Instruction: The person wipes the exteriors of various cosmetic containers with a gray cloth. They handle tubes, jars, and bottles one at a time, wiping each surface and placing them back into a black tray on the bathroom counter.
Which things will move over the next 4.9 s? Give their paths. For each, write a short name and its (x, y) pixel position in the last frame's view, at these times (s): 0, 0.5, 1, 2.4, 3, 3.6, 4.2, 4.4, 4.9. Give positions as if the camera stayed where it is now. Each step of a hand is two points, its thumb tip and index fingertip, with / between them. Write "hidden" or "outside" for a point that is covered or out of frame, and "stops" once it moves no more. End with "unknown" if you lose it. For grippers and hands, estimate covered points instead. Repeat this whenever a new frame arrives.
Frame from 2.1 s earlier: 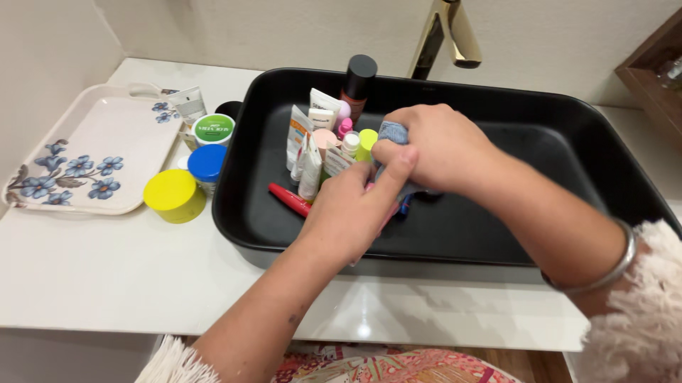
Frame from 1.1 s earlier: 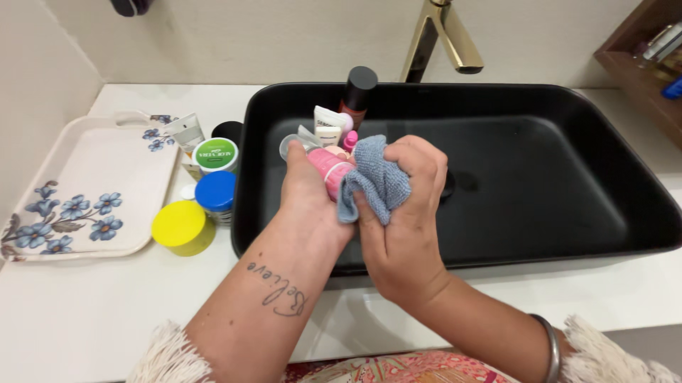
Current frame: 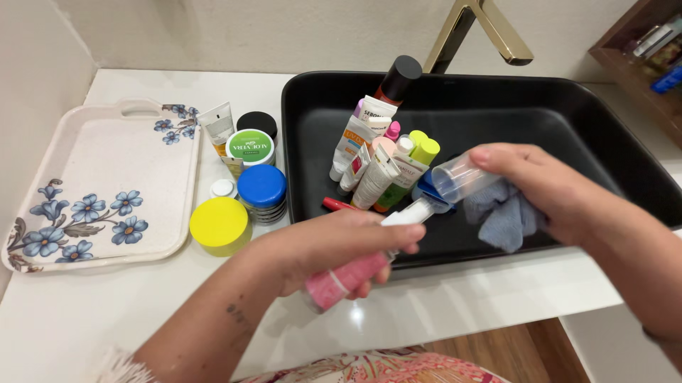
pink spray bottle: (357, 266) (354, 250) (347, 249) (321, 262) (318, 247) (309, 258) (346, 223) (346, 189) (354, 190)
gray cloth: (503, 215) (442, 207) (427, 245) (393, 187) (386, 211) (392, 208) (379, 182) (384, 175) (376, 182)
large clear bottle cap: (458, 178) (417, 207) hidden hidden hidden hidden hidden hidden hidden
small clear nozzle cap: (421, 209) (391, 191) hidden (375, 241) stops
left hand: (417, 227)/(402, 255) (392, 220)/(384, 229) (395, 259)/(386, 243) (358, 238)/(357, 249) (356, 258)/(338, 220) (356, 244)/(355, 256) (365, 209)/(317, 167) (371, 199)/(311, 152) (360, 206)/(342, 125)
right hand: (473, 149)/(451, 176) (407, 225)/(429, 192) (387, 180)/(388, 218) (413, 139)/(377, 153) (367, 199)/(352, 199) (378, 212)/(361, 199) (358, 170)/(346, 165) (379, 141)/(363, 150) (373, 146)/(354, 147)

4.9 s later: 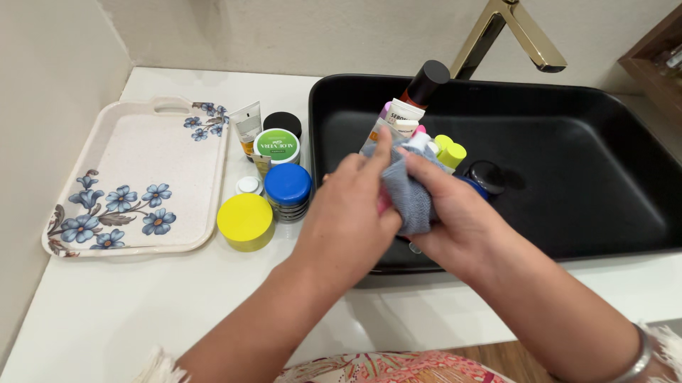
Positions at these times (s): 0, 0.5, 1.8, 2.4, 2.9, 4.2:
pink spray bottle: (388, 197) (395, 198) (353, 141) (349, 122) (366, 169) (298, 191)
gray cloth: (410, 189) (423, 178) (429, 156) (388, 194) (463, 126) (480, 224)
left hand: (393, 213)/(379, 132) (391, 185)/(383, 197) (347, 118)/(364, 127) (389, 129)/(361, 113) (386, 186)/(374, 162) (323, 209)/(292, 172)
right hand: (411, 154)/(389, 154) (427, 140)/(406, 145) (448, 124)/(422, 128) (405, 143)/(372, 145) (514, 85)/(457, 88) (475, 192)/(457, 204)

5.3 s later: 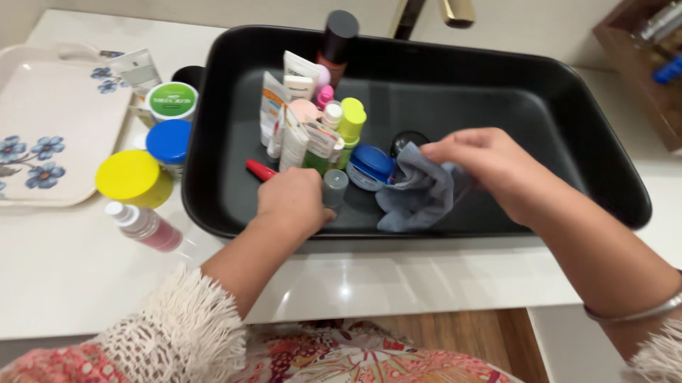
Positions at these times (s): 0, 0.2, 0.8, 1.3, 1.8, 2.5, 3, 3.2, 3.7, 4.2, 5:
gray cloth: (421, 191) (422, 198) (400, 191) (360, 147) (310, 182) (311, 196) (333, 198) (337, 200) (353, 204) (332, 210) (358, 216)
small clear nozzle cap: hidden hidden hidden outside (255, 64) (296, 120) (329, 123) (334, 127) (339, 130) (319, 111) (323, 155)
left hand: (329, 218)/(312, 205) (325, 215)/(311, 202) (392, 164)/(367, 149) (329, 32)/(313, 15) (293, 85)/(269, 88) (287, 99)/(299, 112) (315, 107)/(324, 119) (318, 112)/(331, 116) (320, 118)/(331, 114) (301, 96)/(315, 115) (311, 163)/(325, 143)
right hand: (437, 153)/(433, 167) (420, 174)/(422, 164) (422, 144)/(410, 148) (412, 125)/(381, 105) (320, 146)/(307, 159) (314, 130)/(311, 121) (341, 136)/(342, 116) (343, 131)/(342, 121) (352, 142)/(355, 123) (325, 130)/(330, 133) (338, 166)/(339, 170)

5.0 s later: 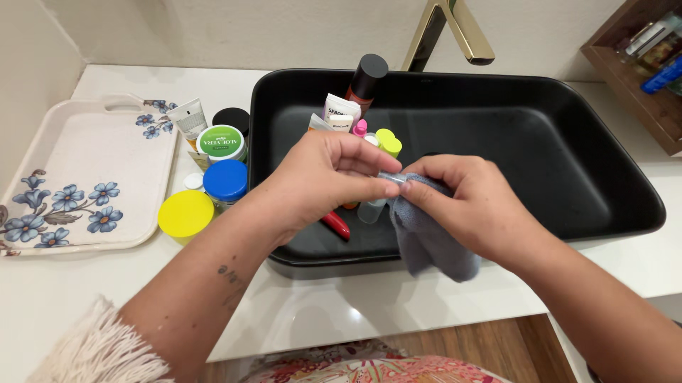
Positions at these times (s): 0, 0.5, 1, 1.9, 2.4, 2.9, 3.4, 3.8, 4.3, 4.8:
pink spray bottle: (207, 259) (207, 259) (207, 259) (206, 260) (206, 260) (210, 259) (223, 259) stops
gray cloth: (428, 234) (408, 257) (411, 228) (313, 266) (278, 276) (271, 282) (363, 259) (499, 272) (520, 257) (485, 269)
large clear bottle cap: (371, 211) (371, 211) (371, 211) (371, 211) (371, 211) (371, 211) (399, 206) (423, 203) (453, 198) (466, 191)
small clear nozzle cap: (391, 181) (378, 176) (365, 172) (261, 199) (204, 230) hidden hidden hidden hidden hidden
left hand: (390, 189)/(394, 170) (391, 185)/(399, 182) (358, 161)/(367, 175) (238, 197)/(266, 202) (197, 224)/(213, 238) (208, 228)/(210, 229) (344, 184)/(350, 168) (388, 202)/(391, 195) (450, 181)/(447, 198) (463, 177)/(457, 169)
right hand: (408, 190)/(403, 193) (415, 180)/(398, 185) (420, 169)/(421, 127) (274, 224)/(274, 191) (205, 241)/(216, 216) (208, 245)/(220, 226) (379, 220)/(374, 194) (509, 236)/(499, 226) (510, 211)/(501, 201) (468, 183)/(462, 194)

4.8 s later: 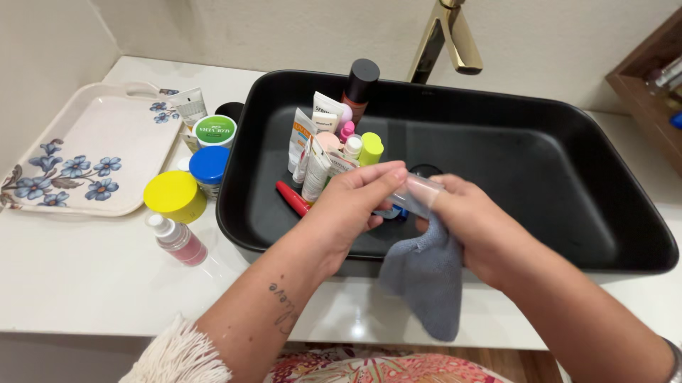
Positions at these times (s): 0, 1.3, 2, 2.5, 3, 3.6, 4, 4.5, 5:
gray cloth: (426, 274) (430, 250) (424, 271) (429, 249) (433, 218) (414, 245) (402, 265) (287, 269) (206, 283)
large clear bottle cap: (417, 194) (409, 180) (405, 190) (365, 147) (400, 169) (391, 176) (384, 180) (234, 158) (176, 185)
left hand: (400, 173)/(406, 169) (401, 148)/(396, 153) (390, 162)/(393, 149) (342, 140)/(351, 123) (401, 159)/(394, 179) (400, 178)/(416, 188) (363, 195)/(364, 194) (210, 177)/(219, 173) (119, 187)/(136, 187)
right hand: (415, 184)/(414, 197) (405, 177)/(405, 177) (395, 187)/(398, 214) (419, 189)/(396, 183) (448, 161)/(430, 153) (390, 211)/(380, 182) (386, 162)/(366, 190) (291, 145)/(291, 176) (155, 209)/(170, 170)

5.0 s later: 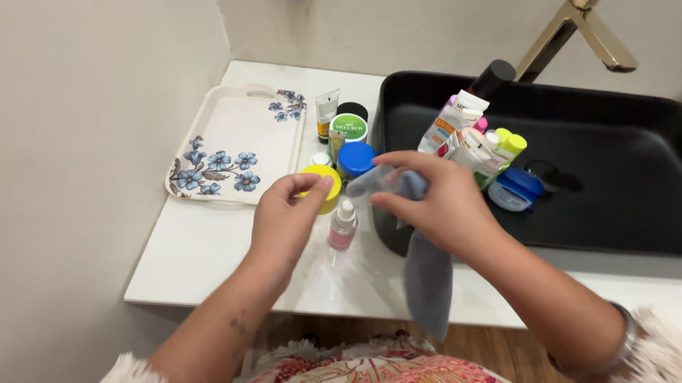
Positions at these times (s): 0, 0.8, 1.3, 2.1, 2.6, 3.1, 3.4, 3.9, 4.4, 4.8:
pink spray bottle: (342, 227) (340, 228) (347, 228) (312, 162) (341, 184) (355, 196) (349, 192) (361, 208) (336, 232) (348, 227)
gray cloth: (426, 271) (398, 269) (401, 266) (317, 196) (378, 120) (368, 161) (358, 158) (374, 153) (361, 170) (378, 223)
large clear bottle cap: (369, 183) (344, 203) (350, 207) (318, 128) (349, 128) hidden hidden hidden hidden hidden
left hand: (334, 183)/(325, 183) (349, 201)/(353, 208) (359, 242)/(350, 223) (300, 152)/(331, 155) (333, 142)/(351, 164) (341, 153)/(371, 167) (332, 135)/(371, 157) (325, 119)/(394, 166) (324, 121)/(371, 178) (381, 173)/(328, 151)
right hand: (377, 203)/(381, 170) (345, 223)/(345, 190) (353, 226)/(358, 196) (314, 220)/(299, 190) (379, 122)/(375, 88) (357, 167)/(367, 139) (353, 149)/(350, 130) (366, 157)/(365, 139) (335, 212)/(335, 180) (354, 189)/(368, 188)

